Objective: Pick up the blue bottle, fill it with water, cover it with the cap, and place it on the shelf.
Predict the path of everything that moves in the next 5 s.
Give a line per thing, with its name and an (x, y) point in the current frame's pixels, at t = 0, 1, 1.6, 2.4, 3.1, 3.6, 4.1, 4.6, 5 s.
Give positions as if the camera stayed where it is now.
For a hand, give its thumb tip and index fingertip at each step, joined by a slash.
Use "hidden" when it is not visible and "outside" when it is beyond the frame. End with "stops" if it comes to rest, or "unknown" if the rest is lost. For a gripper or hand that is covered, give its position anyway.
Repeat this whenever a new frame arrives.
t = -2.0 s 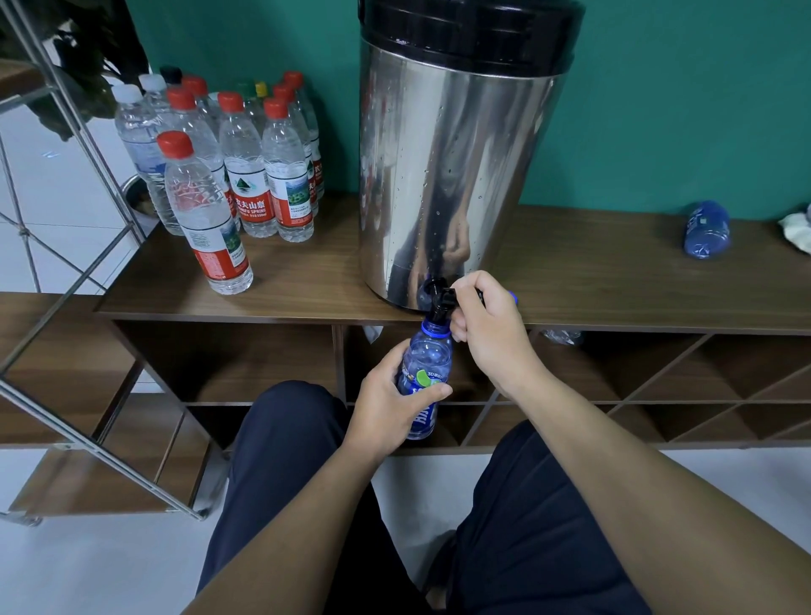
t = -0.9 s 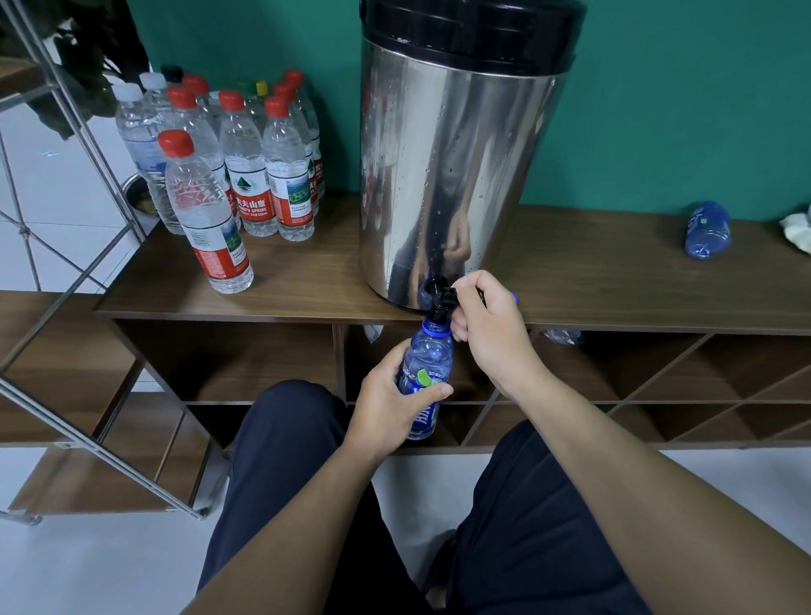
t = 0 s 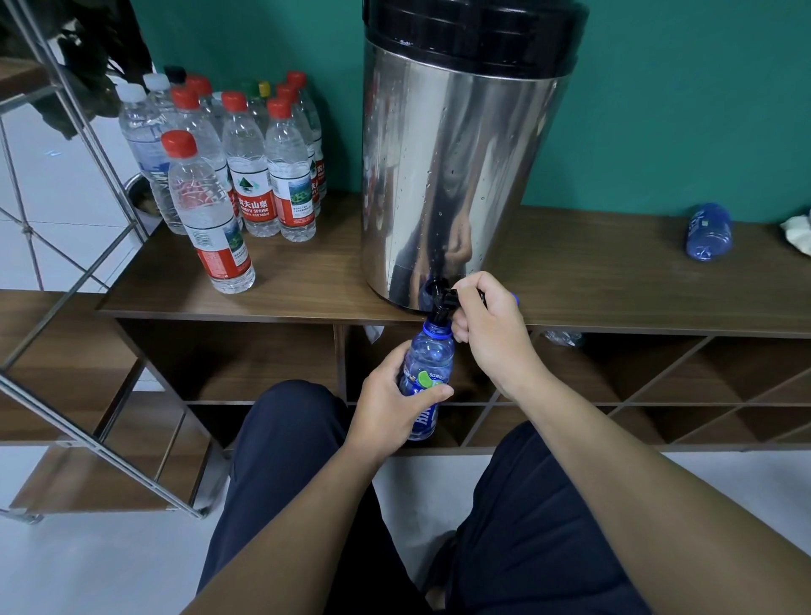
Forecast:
blue plastic bottle: (427, 374) (427, 372) (426, 371) (432, 378) (450, 384) (453, 371) (418, 364) (337, 297) (309, 270)
blue bottle cap: (516, 299) (516, 299) (516, 299) (516, 299) (533, 307) (528, 320) (468, 309) (318, 199) (281, 169)
black dispenser tap lever: (468, 297) (467, 295) (467, 289) (451, 283) stops
left hand: (452, 390)/(429, 345) (452, 388)/(428, 343) (452, 387)/(425, 342) (458, 396)/(429, 352) (473, 408)/(449, 358) (475, 395)/(452, 340) (440, 390)/(419, 324) (372, 313)/(342, 251) (349, 283)/(315, 229)
right hand: (461, 288)/(459, 305) (459, 282)/(456, 300) (461, 277)/(456, 282) (510, 311)/(512, 284) (516, 316)/(513, 300) (491, 328)/(475, 307) (455, 307)/(433, 293) (367, 244)/(320, 204) (306, 201)/(316, 195)

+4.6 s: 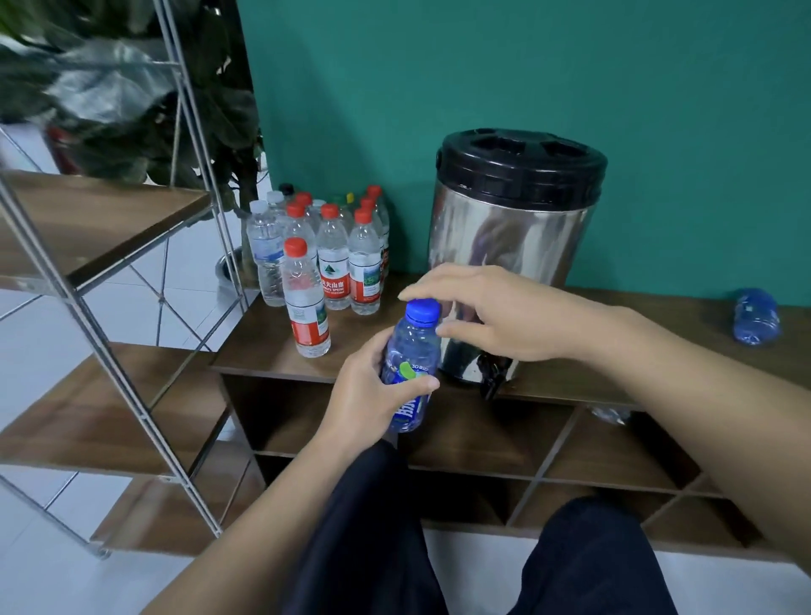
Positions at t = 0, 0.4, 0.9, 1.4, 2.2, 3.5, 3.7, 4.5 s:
blue plastic bottle: (411, 368) (390, 346) (373, 326) (371, 318) (310, 295) stops
blue bottle cap: (423, 311) (399, 289) (378, 275) (372, 270) (305, 247) hidden hidden hidden
blue bottle cap: hidden hidden hidden hidden hidden outside outside (782, 284)
clear water bottle with red cap: (305, 302) (305, 302) (305, 302) (305, 302) (271, 286) hidden hidden hidden
left hand: (435, 382)/(412, 330) (417, 356)/(392, 312) (398, 331)/(373, 298) (391, 328)/(367, 293) (283, 310)/(275, 298) (731, 297)/(752, 287) (767, 305)/(777, 297) (762, 309)/(734, 298)
right hand: (437, 328)/(403, 298) (391, 294)/(396, 288) (371, 281)/(376, 278) (359, 305)/(380, 275) (299, 311)/(321, 289) (742, 307)/(738, 288) (785, 322)/(788, 310) (773, 311)/(795, 314)

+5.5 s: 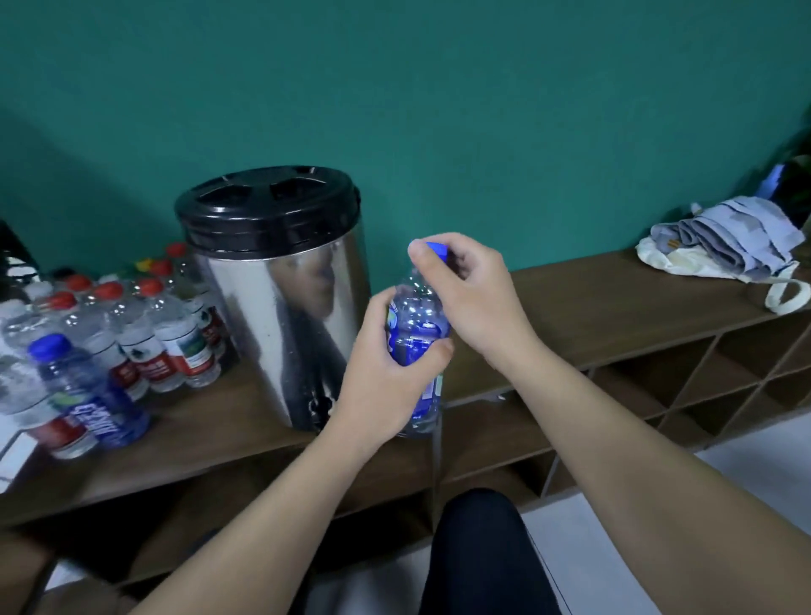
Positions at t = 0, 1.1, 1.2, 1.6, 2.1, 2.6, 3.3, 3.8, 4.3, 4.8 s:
blue plastic bottle: (417, 342) (303, 413) (300, 419) (277, 439) (263, 477) (297, 494) (323, 493) (321, 487) stops
blue bottle cap: (435, 252) (315, 326) (317, 331) (306, 299) (392, 379) (395, 399) hidden hidden (386, 405) (386, 405)
black dispenser tap lever: (321, 405) (321, 405) (321, 405) (321, 405) (321, 405) (321, 405) (310, 416) (340, 413) (333, 414) (333, 415)
left hand: (445, 342)/(418, 296) (347, 419)/(318, 348) (344, 426)/(316, 354) (316, 440)/(290, 383) (287, 469)/(264, 429) (327, 504)/(295, 462) (356, 501)/(323, 458) (350, 497)/(320, 454) stops
right hand: (415, 248)/(417, 261) (294, 307)/(341, 325) (300, 315)/(332, 329) (323, 305)/(303, 291) (390, 386)/(389, 369) (396, 389)/(393, 383) (292, 400)/(304, 415) (343, 387)/(329, 409) (328, 398)/(332, 422) (329, 395)/(334, 420)

